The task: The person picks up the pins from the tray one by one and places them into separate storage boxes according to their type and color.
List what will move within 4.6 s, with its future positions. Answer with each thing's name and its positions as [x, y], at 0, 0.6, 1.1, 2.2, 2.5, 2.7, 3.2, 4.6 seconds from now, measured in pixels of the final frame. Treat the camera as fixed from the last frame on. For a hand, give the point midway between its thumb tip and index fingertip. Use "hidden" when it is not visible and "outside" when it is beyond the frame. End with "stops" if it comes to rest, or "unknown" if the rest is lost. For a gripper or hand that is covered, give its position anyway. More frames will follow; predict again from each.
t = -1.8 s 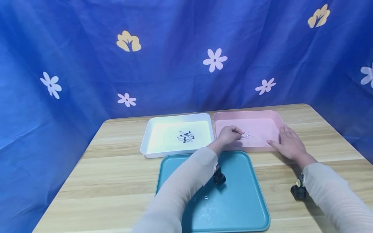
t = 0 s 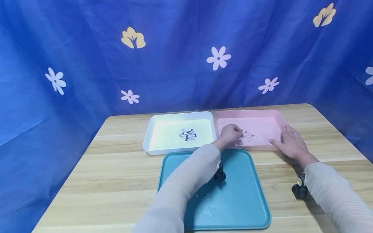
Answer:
silver safety pin: [196, 195] [196, 195] [196, 195] [196, 195] [196, 195] [193, 197] [191, 201] [226, 142]
left hand: [232, 135] [217, 141] [202, 152] [183, 190] [182, 198] [182, 200] [180, 202] [215, 143]

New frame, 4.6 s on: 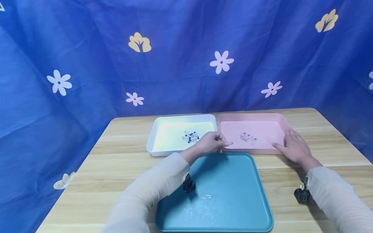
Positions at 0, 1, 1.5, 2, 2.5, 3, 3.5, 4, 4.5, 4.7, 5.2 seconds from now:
silver safety pin: [228, 144] [245, 131] [242, 132] stops
left hand: [218, 145] [231, 132] [230, 131] [228, 130] [228, 129] [220, 137] [207, 156] [199, 174] [196, 191] [195, 193] [195, 200]

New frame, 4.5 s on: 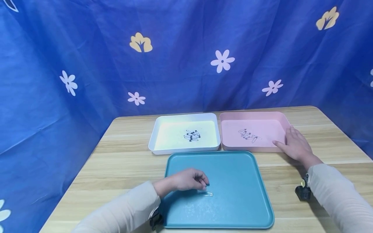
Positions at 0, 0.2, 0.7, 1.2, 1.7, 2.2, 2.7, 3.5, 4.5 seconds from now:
silver safety pin: [207, 194] [207, 194] [209, 196] [210, 193] [215, 165] [233, 145] [244, 133] [250, 134] [248, 135]
left hand: [197, 188] [196, 191] [196, 197] [196, 192] [203, 165] [220, 144] [231, 133] [238, 134] [235, 133]

